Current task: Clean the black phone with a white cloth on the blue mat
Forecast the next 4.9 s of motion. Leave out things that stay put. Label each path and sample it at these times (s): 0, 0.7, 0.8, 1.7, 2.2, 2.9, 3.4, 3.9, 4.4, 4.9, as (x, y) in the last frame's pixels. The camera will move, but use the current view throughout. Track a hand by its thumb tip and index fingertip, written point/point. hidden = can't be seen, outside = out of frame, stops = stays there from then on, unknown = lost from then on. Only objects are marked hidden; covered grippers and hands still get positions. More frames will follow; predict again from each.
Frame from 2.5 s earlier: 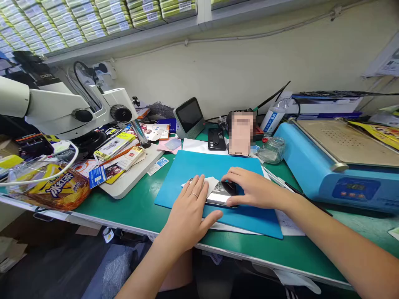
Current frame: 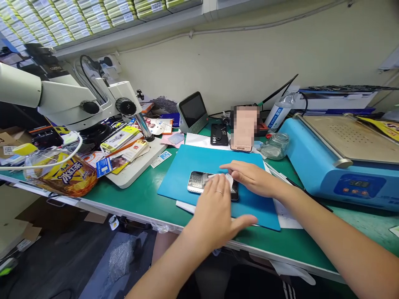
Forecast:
white cleaning cloth: (222, 179) (214, 180) (226, 189) (215, 187) (231, 183) (223, 184) (208, 176) (199, 180) (212, 188) (216, 186)
left hand: (259, 218)/(228, 179) (257, 222)/(226, 181) (269, 240)/(236, 189) (240, 229)/(220, 189) (269, 232)/(237, 186) (263, 228)/(237, 187) (236, 205)/(218, 178) (217, 205)/(204, 180) (237, 226)/(221, 187) (251, 234)/(223, 189)
right hand: (229, 172)/(218, 169) (228, 173)/(218, 170) (225, 179)/(219, 172) (233, 201)/(221, 176) stops

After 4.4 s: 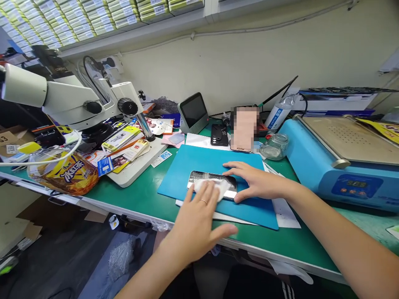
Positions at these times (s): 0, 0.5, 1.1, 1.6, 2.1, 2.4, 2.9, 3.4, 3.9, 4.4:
white cleaning cloth: (212, 187) (216, 185) (196, 187) (208, 175) (219, 188) (197, 177) (223, 182) (209, 172) (209, 183) (206, 172)
left hand: (236, 224)/(220, 186) (249, 232)/(223, 188) (202, 212)/(202, 187) (224, 197)/(216, 176) (222, 211)/(225, 189) (198, 194)/(201, 178) (238, 214)/(235, 189) (224, 194)/(218, 175) (215, 208)/(218, 190) (228, 197)/(217, 176)
right hand: (232, 201)/(221, 175) (233, 202)/(221, 175) (233, 202)/(221, 175) (233, 200)/(220, 166) (232, 200)/(220, 172) (234, 200)/(224, 177) (233, 200)/(218, 165) stops

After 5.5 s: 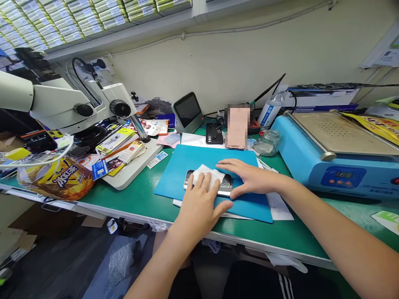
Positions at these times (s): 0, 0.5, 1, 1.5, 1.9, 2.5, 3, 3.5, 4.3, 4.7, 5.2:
white cleaning cloth: (207, 174) (211, 182) (210, 172) (212, 182) (193, 173) (217, 181) (194, 171) (217, 179) (214, 172) (210, 182) (198, 170)
left hand: (232, 202)/(220, 180) (227, 212)/(224, 191) (242, 204)/(224, 178) (237, 222)/(226, 190) (214, 193)/(204, 174) (247, 220)/(231, 187) (224, 197)/(204, 173) (248, 223)/(230, 186) (253, 206)/(230, 178) (234, 222)/(223, 189) (222, 192)/(210, 173)

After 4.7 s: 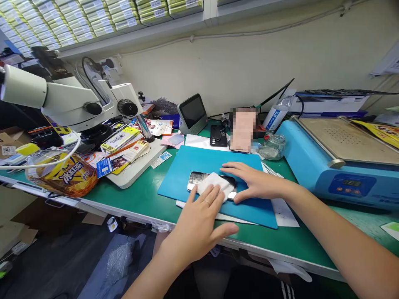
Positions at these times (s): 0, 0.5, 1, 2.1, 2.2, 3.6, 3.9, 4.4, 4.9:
white cleaning cloth: (214, 184) (202, 172) (223, 183) (212, 185) (198, 182) (202, 171) (226, 177) (192, 176) (226, 179)
left hand: (238, 226)/(227, 193) (226, 196)/(214, 175) (252, 225)/(236, 190) (239, 225)/(223, 191) (220, 214)/(209, 187) (228, 193)/(212, 173) (265, 213)/(242, 181) (210, 201)/(201, 180) (262, 215)/(241, 184)

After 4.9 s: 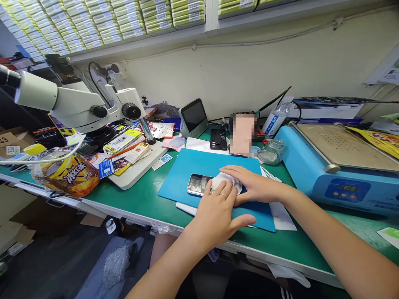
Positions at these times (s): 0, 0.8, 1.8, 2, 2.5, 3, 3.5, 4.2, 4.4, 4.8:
white cleaning cloth: (226, 182) (225, 182) (221, 176) (210, 185) (223, 177) (203, 184) (222, 180) (208, 175) (221, 180) (194, 181)
left hand: (260, 218)/(240, 187) (261, 216)/(243, 191) (250, 206)/(238, 189) (229, 219)/(224, 195) (255, 205)/(238, 185) (219, 216)/(213, 189) (260, 224)/(235, 186) (243, 205)/(219, 177) (261, 220)/(234, 183) (213, 209)/(203, 184)

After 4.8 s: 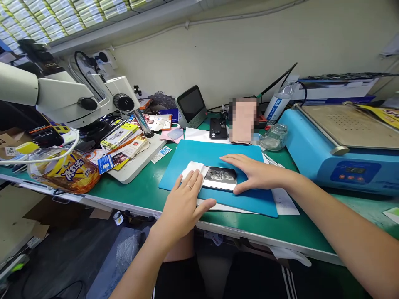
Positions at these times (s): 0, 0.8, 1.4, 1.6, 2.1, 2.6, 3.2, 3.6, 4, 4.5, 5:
white cleaning cloth: (195, 172) (198, 174) (224, 170) (221, 176) (213, 166) (199, 171) (210, 176) (211, 175) (195, 179) (206, 169) (218, 178)
left hand: (215, 199)/(204, 174) (220, 206)/(211, 178) (264, 206)/(239, 174) (248, 215)/(232, 183) (245, 193)/(226, 169) (218, 194)/(209, 175) (239, 212)/(225, 182) (234, 203)/(221, 171) (217, 204)/(203, 173) (236, 188)/(215, 162) (247, 214)/(225, 176)

